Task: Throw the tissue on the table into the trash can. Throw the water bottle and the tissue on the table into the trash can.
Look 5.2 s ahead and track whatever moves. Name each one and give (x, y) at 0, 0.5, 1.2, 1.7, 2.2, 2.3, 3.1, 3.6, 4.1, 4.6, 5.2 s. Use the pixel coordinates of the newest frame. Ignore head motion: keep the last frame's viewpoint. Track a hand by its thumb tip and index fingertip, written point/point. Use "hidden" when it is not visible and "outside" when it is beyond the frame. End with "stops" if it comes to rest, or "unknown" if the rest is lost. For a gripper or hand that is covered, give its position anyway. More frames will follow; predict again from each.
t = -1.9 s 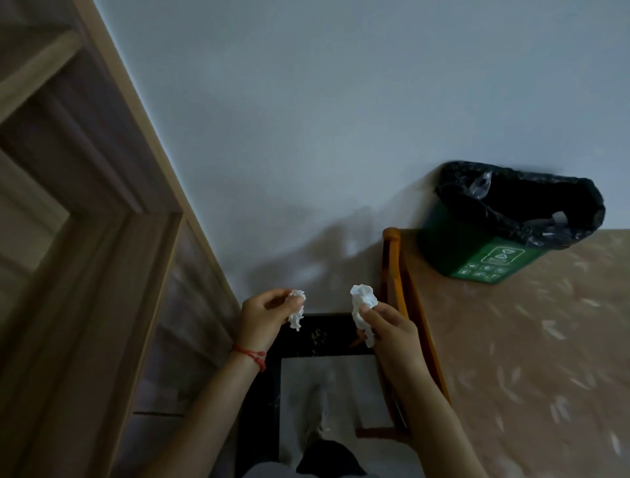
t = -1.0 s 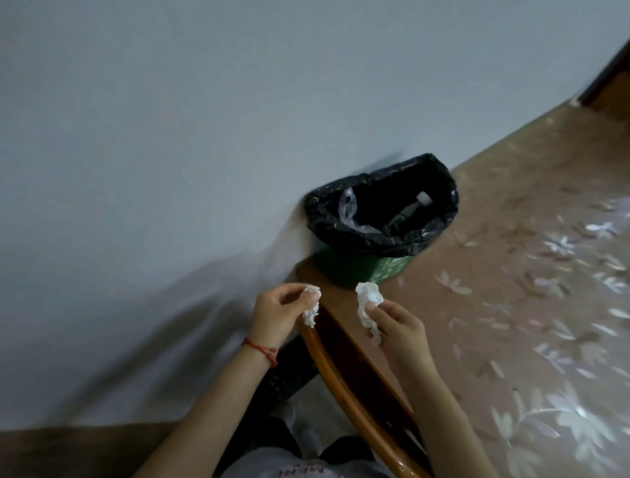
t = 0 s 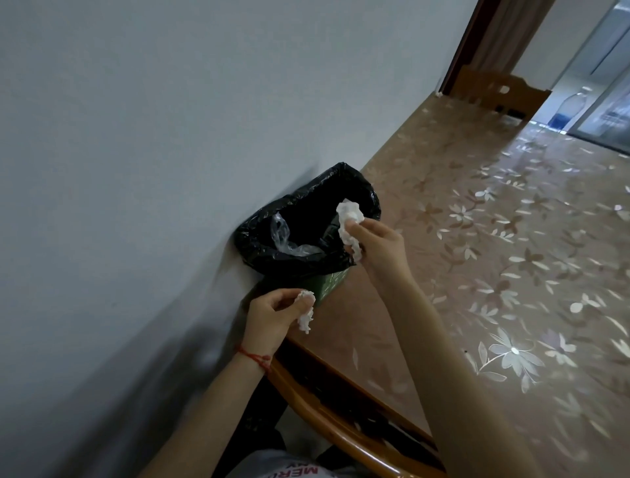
larger crumpled white tissue: (349, 223) (310, 240) (310, 240) (310, 240) (310, 240) (310, 240) (310, 240) hidden hidden hidden hidden
narrow crumpled white tissue: (305, 311) (299, 309) (310, 236) (320, 244) hidden hidden hidden hidden hidden hidden hidden
left hand: (313, 296)/(311, 292) (306, 294)/(303, 288) (322, 220)/(321, 217) (325, 213)/(315, 202) (367, 321)/(352, 301) (368, 325)/(352, 308) (455, 395)/(431, 367) outside outside outside outside
right hand: (344, 221)/(342, 224) (350, 230)/(356, 220) (343, 325)/(349, 308) (348, 334)/(351, 309) (396, 355)/(409, 333) (410, 368)/(428, 346) outside outside outside outside unknown

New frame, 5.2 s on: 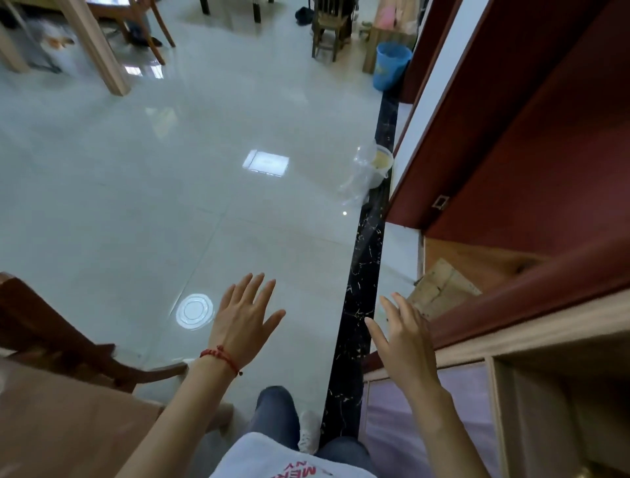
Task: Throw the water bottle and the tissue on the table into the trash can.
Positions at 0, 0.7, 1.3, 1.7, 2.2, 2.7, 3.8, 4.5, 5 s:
left hand: (282, 297)/(266, 296) (289, 153)/(276, 167) (290, 99)/(278, 122) (257, 105)/(249, 131) (180, 110)/(178, 139) (75, 83)/(74, 112) outside outside outside
right hand: (370, 318)/(381, 308) (360, 172)/(371, 162) (341, 96)/(346, 105) (300, 80)/(299, 91) (220, 76)/(222, 87) (131, 57)/(138, 66) outside outside outside

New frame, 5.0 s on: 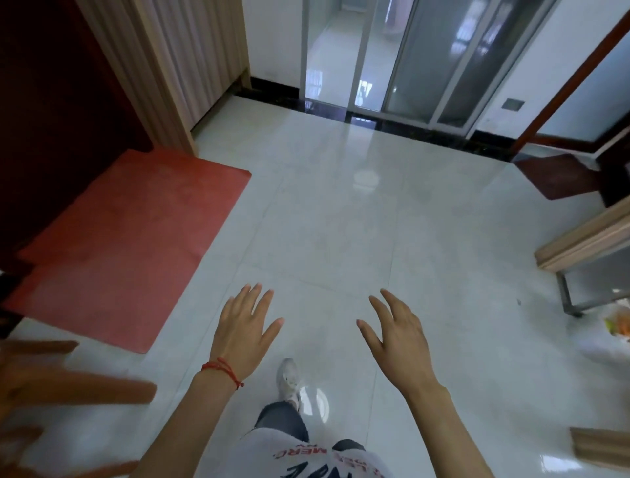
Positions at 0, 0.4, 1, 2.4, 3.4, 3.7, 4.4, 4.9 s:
left hand: (281, 308)/(265, 303) (229, 218)/(221, 233) (134, 198)/(127, 220) outside outside outside outside outside
right hand: (361, 319)/(371, 305) (298, 217)/(309, 212) (184, 159)/(195, 165) outside outside outside outside outside

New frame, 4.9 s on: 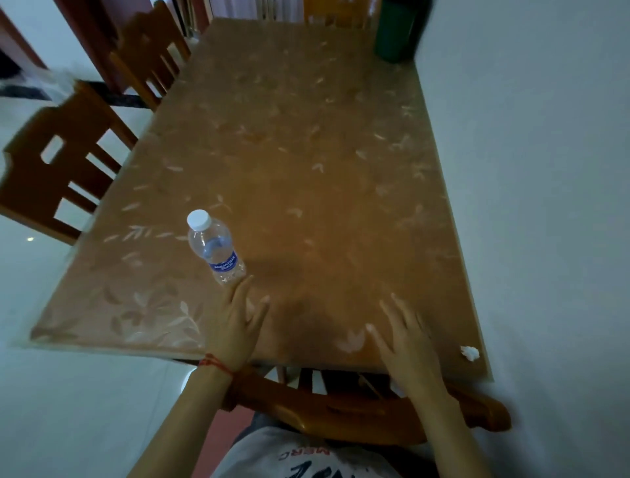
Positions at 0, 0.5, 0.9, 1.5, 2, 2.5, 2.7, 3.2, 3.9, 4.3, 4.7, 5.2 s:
clear water bottle with blue label: (218, 250) (218, 250) (223, 249) (329, 282) (369, 299) (359, 304) (356, 303) (335, 298) (251, 301) (93, 361) outside outside
small white tissue wad: (470, 353) (470, 353) (470, 353) (469, 352) (469, 352) (466, 355) (460, 350) (434, 309) (345, 288) (201, 312) (28, 388) outside
left hand: (271, 294)/(253, 281) (229, 252)/(185, 234) (232, 239)/(203, 219) (341, 256)/(333, 237) (391, 273)/(383, 253) (379, 278)/(371, 259) (375, 276)/(369, 258) (346, 269)/(337, 253) (222, 275)/(217, 266) outside outside outside
right hand: (367, 322)/(379, 300) (342, 312)/(354, 287) (347, 309)/(359, 288) (420, 310)/(435, 295) (466, 347)/(474, 331) (466, 353)/(460, 338) (460, 346)/(456, 332) (434, 299)/(438, 287) (339, 283)/(339, 267) (185, 313)/(178, 296) outside outside

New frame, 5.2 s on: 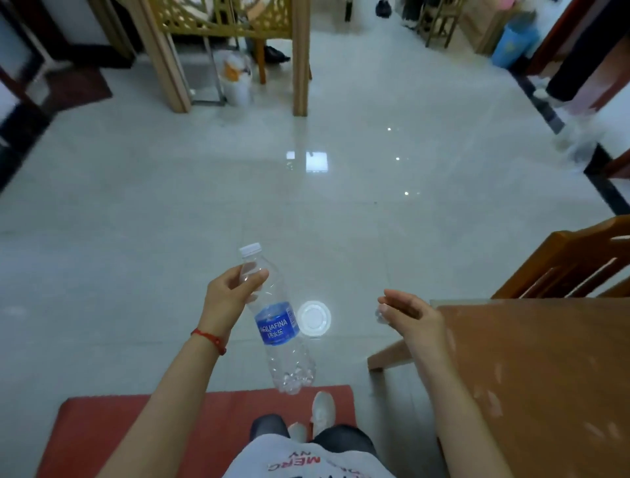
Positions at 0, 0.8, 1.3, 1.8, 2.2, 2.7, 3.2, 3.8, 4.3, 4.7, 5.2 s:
clear water bottle with blue label: (277, 320) (258, 204) (271, 143) (308, 88) (346, 69) (388, 75) (448, 93) (540, 101) outside outside outside
small white tissue wad: (381, 315) (335, 196) (333, 140) (357, 88) (386, 82) (409, 101) (468, 120) (571, 127) outside outside outside
left hand: (264, 271)/(261, 261) (246, 167)/(243, 167) (266, 110)/(264, 114) (307, 60)/(304, 64) (356, 45)/(355, 50) (410, 56)/(412, 63) (473, 75)/(472, 84) (568, 84)/(564, 92) outside outside outside
right hand: (380, 307)/(384, 292) (334, 192)/(336, 181) (333, 137)/(336, 128) (356, 85)/(359, 80) (387, 78)/(393, 75) (413, 99)/(422, 98) (472, 118)/(481, 119) (574, 126)/(583, 126) outside outside outside

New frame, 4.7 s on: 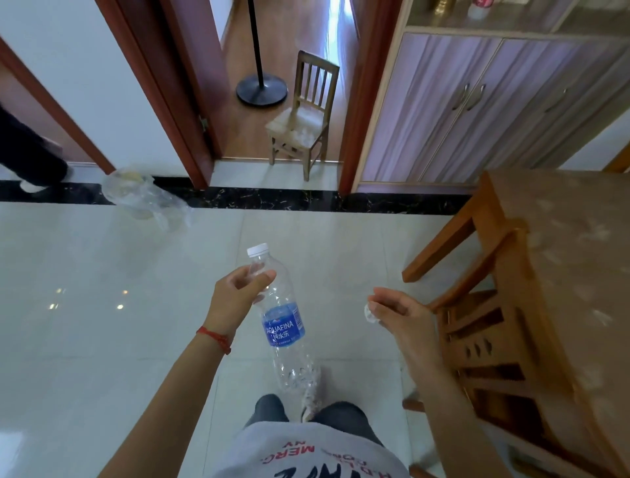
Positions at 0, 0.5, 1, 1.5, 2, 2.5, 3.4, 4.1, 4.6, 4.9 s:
clear water bottle with blue label: (282, 321) (315, 186) (348, 103) (389, 67) (440, 52) (478, 60) (596, 72) outside outside outside
small white tissue wad: (371, 312) (379, 185) (397, 115) (432, 83) (466, 85) (494, 88) (628, 85) outside outside outside
left hand: (269, 271)/(265, 260) (308, 146)/(304, 147) (348, 75)/(347, 75) (395, 37)/(392, 46) (457, 36)/(457, 34) (501, 47)/(506, 46) (626, 54)/(627, 59) outside outside outside
right hand: (369, 304)/(373, 290) (379, 179)/(382, 170) (396, 112)/(398, 104) (432, 79)/(435, 73) (471, 82)/(475, 81) (499, 85)/(504, 87) outside outside outside outside

